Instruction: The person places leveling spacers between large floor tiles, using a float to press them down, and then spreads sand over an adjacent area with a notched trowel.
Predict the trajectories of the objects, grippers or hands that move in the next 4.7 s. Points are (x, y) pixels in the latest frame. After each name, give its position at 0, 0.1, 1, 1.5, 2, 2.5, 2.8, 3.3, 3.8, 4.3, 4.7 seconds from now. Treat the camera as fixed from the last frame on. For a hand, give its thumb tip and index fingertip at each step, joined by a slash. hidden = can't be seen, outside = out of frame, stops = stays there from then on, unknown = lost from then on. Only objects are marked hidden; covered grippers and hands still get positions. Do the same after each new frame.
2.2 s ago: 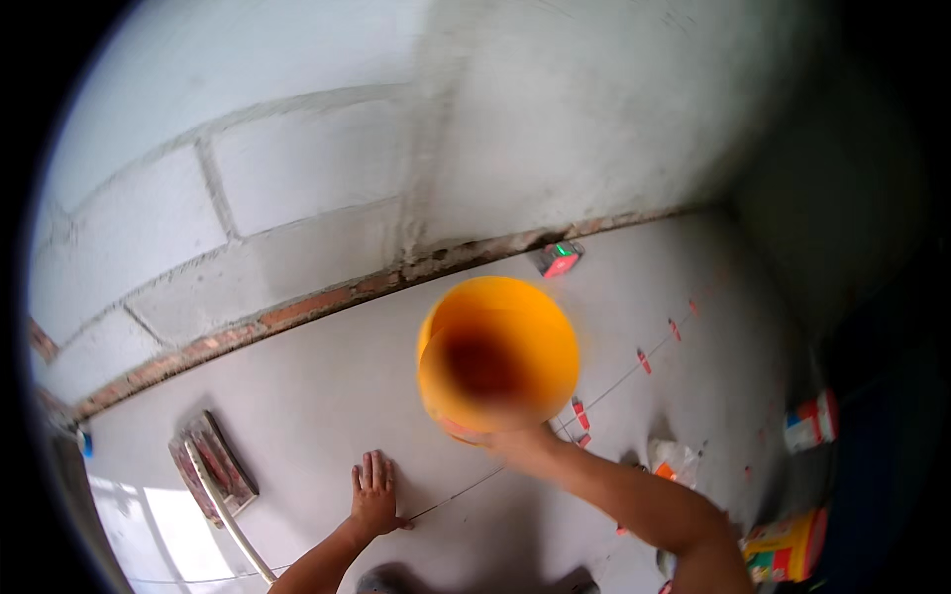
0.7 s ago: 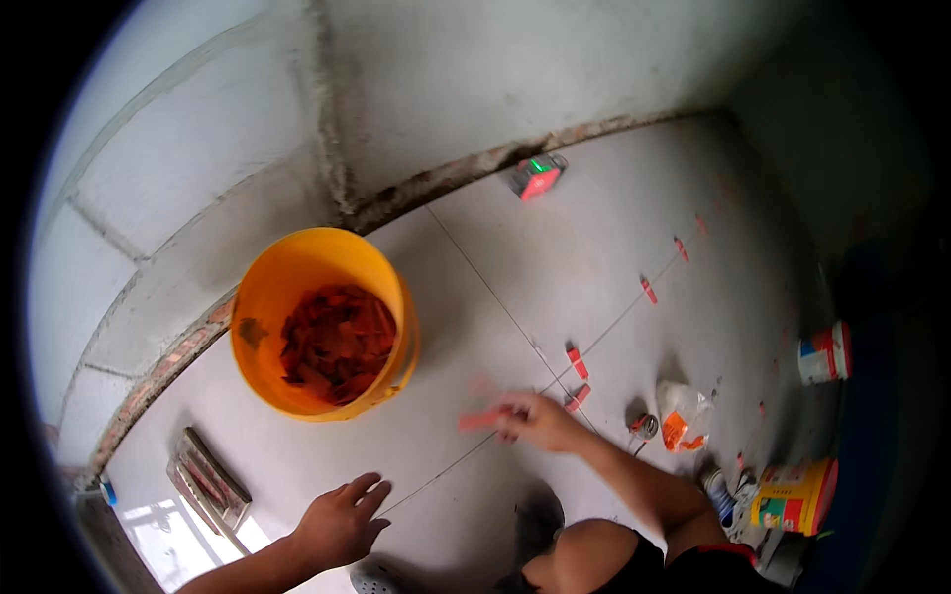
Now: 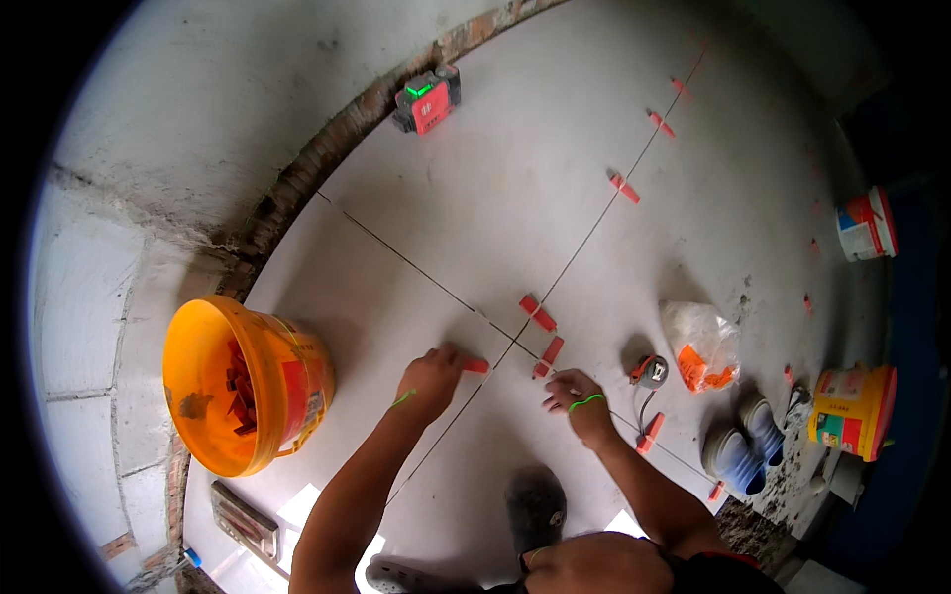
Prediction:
red float with white handle: (244, 521) (244, 521) (244, 521) (244, 521) (244, 521) (244, 521) (248, 524) (301, 532) (327, 392) (238, 397) (306, 412)
left hand: (449, 377)/(454, 367) (448, 375)/(456, 363) (465, 379)/(445, 356) (488, 394)/(452, 384) (486, 390)/(463, 374) (324, 493)/(313, 492) (293, 554)/(292, 560) (343, 586)/(343, 587) (383, 501)/(385, 504) (405, 492)/(383, 487) (399, 496)/(380, 492)
right hand: (554, 385)/(551, 382) (568, 379)/(565, 377) (575, 384)/(578, 380) (565, 396)/(564, 387) (571, 385)/(574, 381) (393, 388)/(404, 387) (355, 399)/(358, 360) (293, 452)/(301, 437) (392, 441)/(402, 435) (383, 464)/(403, 439) (393, 461)/(422, 454)

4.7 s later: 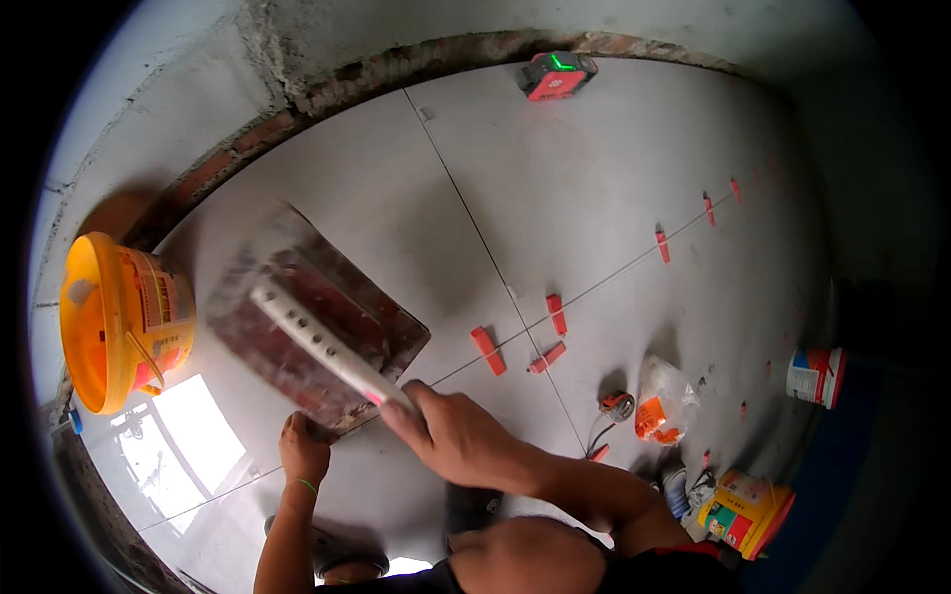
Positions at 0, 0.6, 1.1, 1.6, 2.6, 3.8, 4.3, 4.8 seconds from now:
red float with white handle: (316, 322) (314, 310) (357, 307) (357, 307) (324, 299) (314, 301) stops
left hand: (329, 439)/(311, 429) (327, 437)/(307, 419) (328, 440)/(306, 431) (275, 396)/(267, 400) (110, 303)/(108, 300) (230, 359)/(215, 346) (233, 360)/(230, 357) (235, 361)/(231, 355)
right hand: (389, 412)/(412, 412) (403, 430)/(428, 426) (486, 340)/(499, 328) (496, 361)/(504, 328) (360, 428)/(376, 429) (559, 295)/(555, 281) (559, 289)/(546, 276) (529, 300)/(545, 270)

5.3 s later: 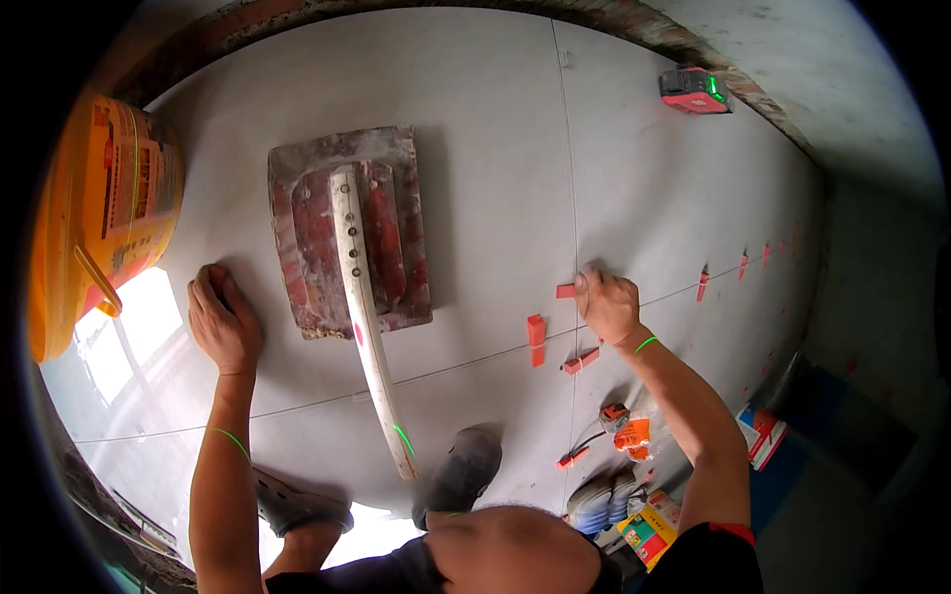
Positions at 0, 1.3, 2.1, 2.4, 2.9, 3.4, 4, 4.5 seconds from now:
red leveling wedge: hidden (577, 72) (548, 63) (553, 76) (559, 60) stops
left hand: (225, 277)/(217, 266) (368, 183)/(361, 148) (268, 235)/(238, 199) (281, 240)/(252, 203) (275, 215)/(241, 171) (286, 208)/(256, 167) (213, 317)/(203, 279) (140, 173)/(141, 121)
right hand: (578, 280)/(586, 276) (589, 88)/(587, 71) (548, 60)/(576, 57) (564, 75)/(574, 67) (595, 160)/(604, 183) (576, 283)/(593, 298) (583, 282)/(594, 286) (584, 308)/(588, 313)

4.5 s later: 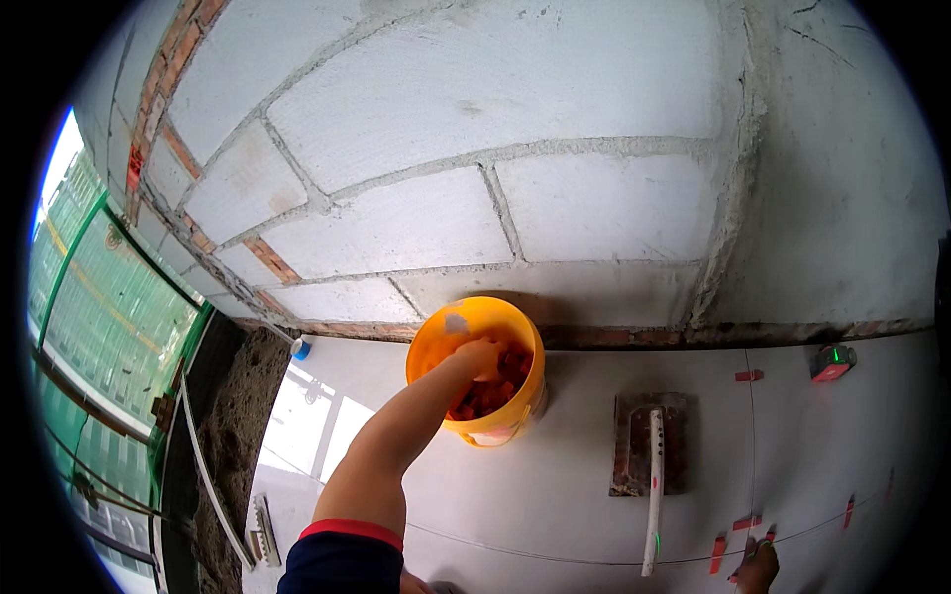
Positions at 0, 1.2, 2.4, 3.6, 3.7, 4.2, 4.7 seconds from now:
red leveling wedge: hidden (430, 463) (601, 544) (605, 555) (600, 558) (599, 565) (590, 563)
left hand: (500, 382)/(503, 350) (426, 434)/(415, 421) (459, 480)/(467, 460) (463, 544)/(459, 516) (464, 542)/(460, 515) (474, 541)/(461, 511) (473, 535)/(458, 508)
right hand: (751, 546)/(753, 551) (472, 519)/(504, 469) (607, 536)/(622, 528) (608, 575)/(628, 556) (607, 573)/(618, 567) (611, 563)/(624, 556) (502, 494)/(502, 482)

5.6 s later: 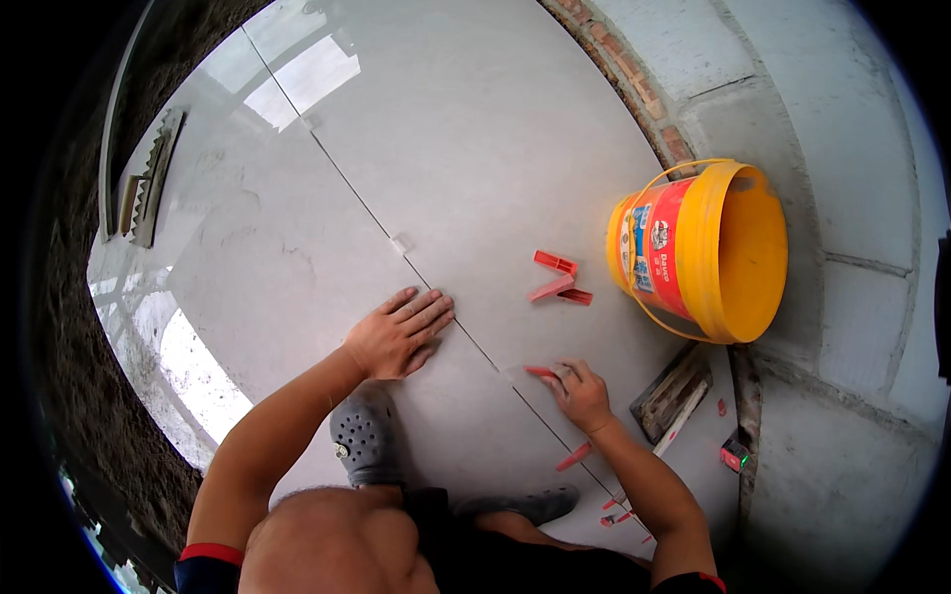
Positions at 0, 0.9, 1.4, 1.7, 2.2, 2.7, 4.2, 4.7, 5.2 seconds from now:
red leveling wedge: (542, 373) (527, 377) (512, 376) (512, 372) (508, 380) (499, 386) (491, 383) stops
faded red leveling wedge: (551, 288) (551, 288) (551, 288) (551, 288) (551, 288) (551, 288) (402, 244) (397, 252) (394, 253)
left hand: (430, 350)/(451, 312) (431, 339)/(446, 297) (432, 337)/(449, 294) (434, 337)/(447, 294) (441, 336)/(454, 294) (458, 338)/(466, 291) (387, 207)/(351, 147) (385, 206)/(358, 153) (412, 182)/(392, 130)
right hand: (547, 381)/(554, 369) (544, 378)/(532, 360) (529, 379)/(513, 364) (517, 387)/(543, 353) (503, 386)/(538, 381) (504, 377)/(532, 377) (427, 253)/(430, 229) (408, 261)/(450, 251) (406, 264)/(431, 257)

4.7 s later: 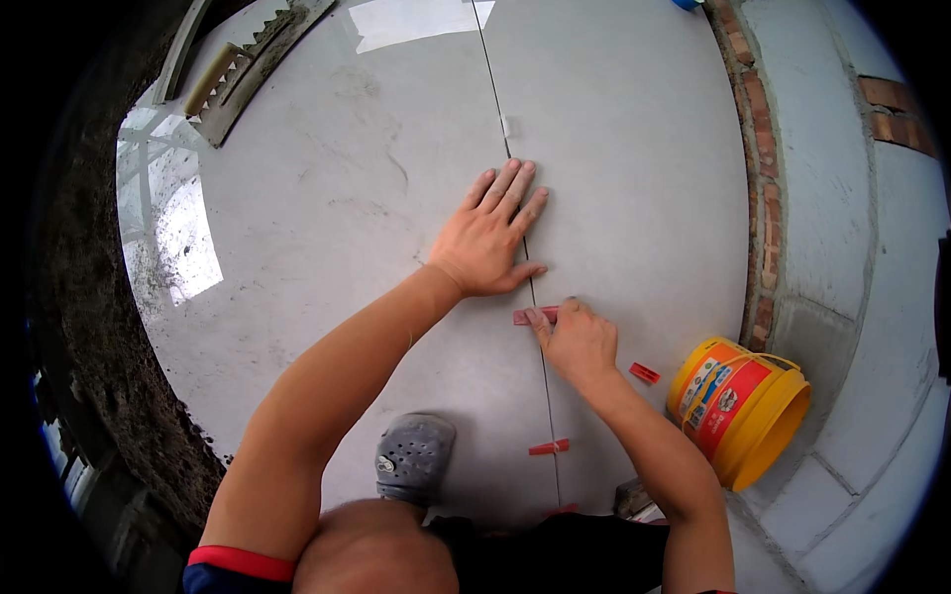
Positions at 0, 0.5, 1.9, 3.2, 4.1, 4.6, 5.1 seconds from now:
red leveling wedge: (643, 373) (643, 373) (519, 134) (501, 129) stops
red leveling wedge: (639, 399) (639, 399) (639, 399) (651, 379) outside outside outside
left hand: (544, 261)/(542, 189) (571, 244)/(581, 184) (524, 292)/(536, 243) (459, 230)/(465, 198) (495, 84)/(493, 41) (495, 85)/(491, 43) (529, 75)/(513, 36)
right hand: (529, 315)/(567, 322) (528, 319)/(548, 318) (544, 152)/(547, 130) (644, 388)/(657, 377) outside outside outside

